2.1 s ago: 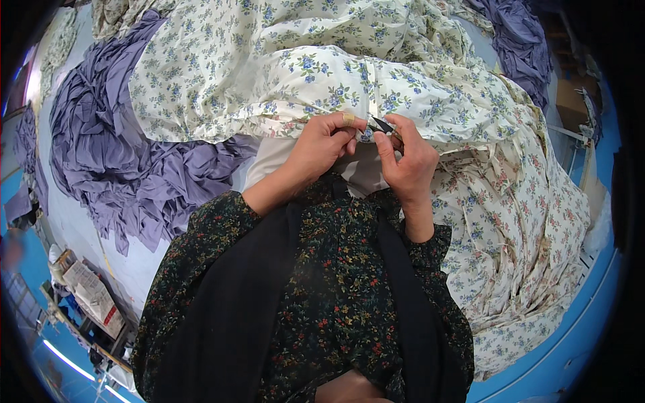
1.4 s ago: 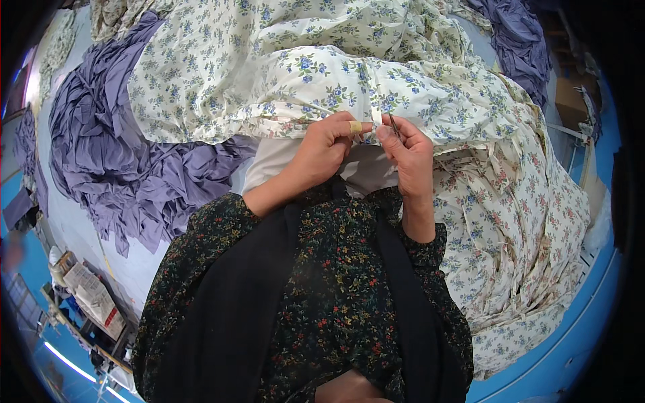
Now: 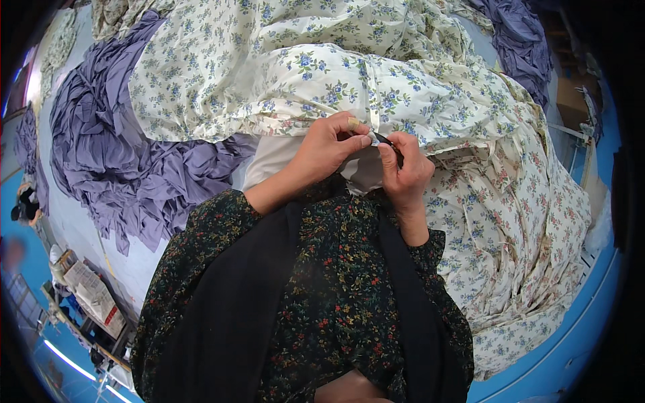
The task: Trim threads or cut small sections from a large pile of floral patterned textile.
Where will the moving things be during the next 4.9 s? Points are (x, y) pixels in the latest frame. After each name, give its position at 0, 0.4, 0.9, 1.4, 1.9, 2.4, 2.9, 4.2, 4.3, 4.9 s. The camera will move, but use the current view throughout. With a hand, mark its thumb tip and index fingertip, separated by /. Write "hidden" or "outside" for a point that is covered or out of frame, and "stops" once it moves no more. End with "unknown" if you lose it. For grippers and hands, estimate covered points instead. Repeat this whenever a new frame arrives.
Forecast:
black thread snips: (386, 142) (388, 138) (383, 139) (387, 149) (387, 163) (401, 137) (416, 142) (394, 147) (410, 142) (385, 147)
right hand: (382, 143)/(392, 137) (383, 142)/(391, 134) (381, 143)/(384, 135) (382, 141)/(383, 135) (377, 162)/(380, 162) (386, 141)/(385, 140) (400, 142)/(396, 142) (387, 147)/(390, 142) (393, 153)/(394, 152) (384, 148)/(391, 144)

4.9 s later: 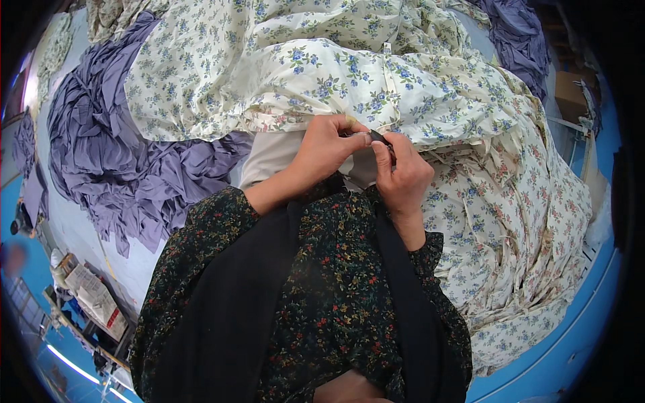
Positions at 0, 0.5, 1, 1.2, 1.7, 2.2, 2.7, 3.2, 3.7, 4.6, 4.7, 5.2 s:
black thread snips: (381, 140) (418, 142) (407, 129) (391, 119) (402, 145) (401, 150) (394, 141) (407, 140) (390, 144) (399, 146) (391, 143) (417, 136)
white floral textile with ties: (333, 83) (334, 82) (343, 69) (338, 59) (346, 64) (347, 68) (348, 69) (345, 68) stops
left hand: (366, 138)/(365, 136) (369, 141)/(367, 138) (356, 104)/(371, 100) (345, 84)/(359, 79) (339, 103)/(336, 98) (357, 106)/(362, 111) (369, 133)/(368, 138) (367, 134)/(364, 141) (370, 135)/(366, 142) (361, 124)/(356, 135) (363, 126)/(358, 135) (370, 139)/(362, 145)
right hand: (380, 141)/(387, 137) (399, 137)/(408, 123) (393, 123)/(385, 120) (376, 124)/(366, 123) (389, 147)/(380, 146) (388, 152)/(379, 153) (384, 139)/(386, 130) (398, 141)/(393, 139) (390, 144)/(389, 141) (388, 142)/(382, 146) (382, 146)/(377, 151) (408, 144)/(400, 144)

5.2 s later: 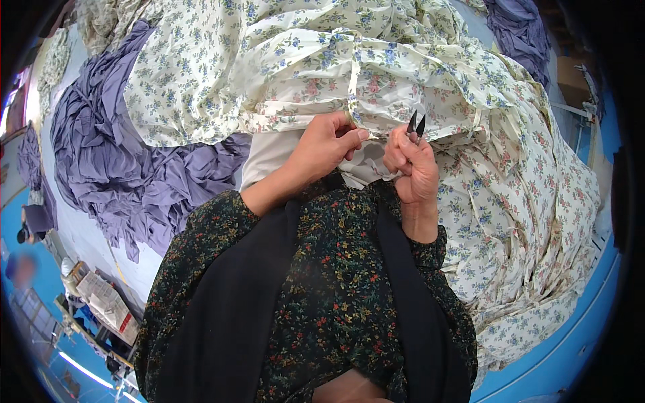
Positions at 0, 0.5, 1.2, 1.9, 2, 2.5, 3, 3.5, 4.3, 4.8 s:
black thread snips: (415, 128) (381, 143) (380, 134) (378, 138) (378, 138) (401, 130) (375, 157) (391, 142) (374, 151) (377, 147)
left hand: (368, 134)/(361, 140) (362, 139)/(358, 142) (362, 138)/(356, 146) (364, 133)/(360, 147) (365, 135)/(362, 147) (360, 135)/(355, 146) (332, 134)/(331, 131) (350, 129)/(348, 138) (356, 152)/(359, 155) (356, 161)/(361, 162)
right hand: (407, 136)/(399, 137) (382, 147)/(388, 150) (374, 135)/(378, 135) (381, 142)/(381, 138) (380, 141)/(381, 138) (391, 138)/(386, 140) (363, 159)/(359, 163) (389, 143)/(384, 142) (373, 151)/(382, 148) (378, 154)/(378, 148)

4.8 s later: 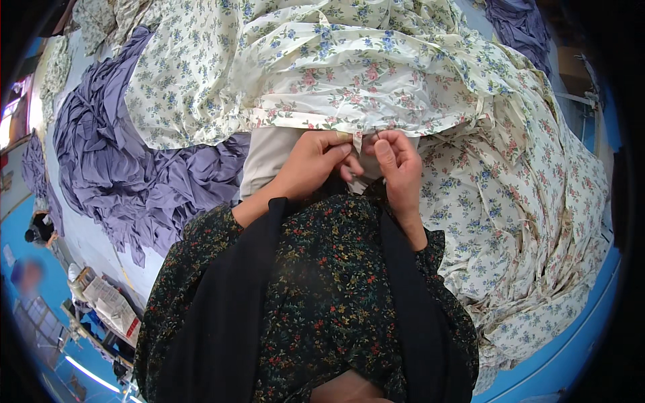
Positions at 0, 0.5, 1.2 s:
black thread snips: (379, 137) (447, 124) (360, 122)
white floral textile with ties: (335, 62) (333, 60) (321, 60)
left hand: (357, 152)/(363, 153) (344, 125)/(345, 120) (341, 119)/(346, 119)
right hand: (380, 143)/(379, 138) (435, 116)/(409, 90) (357, 128)/(369, 115)

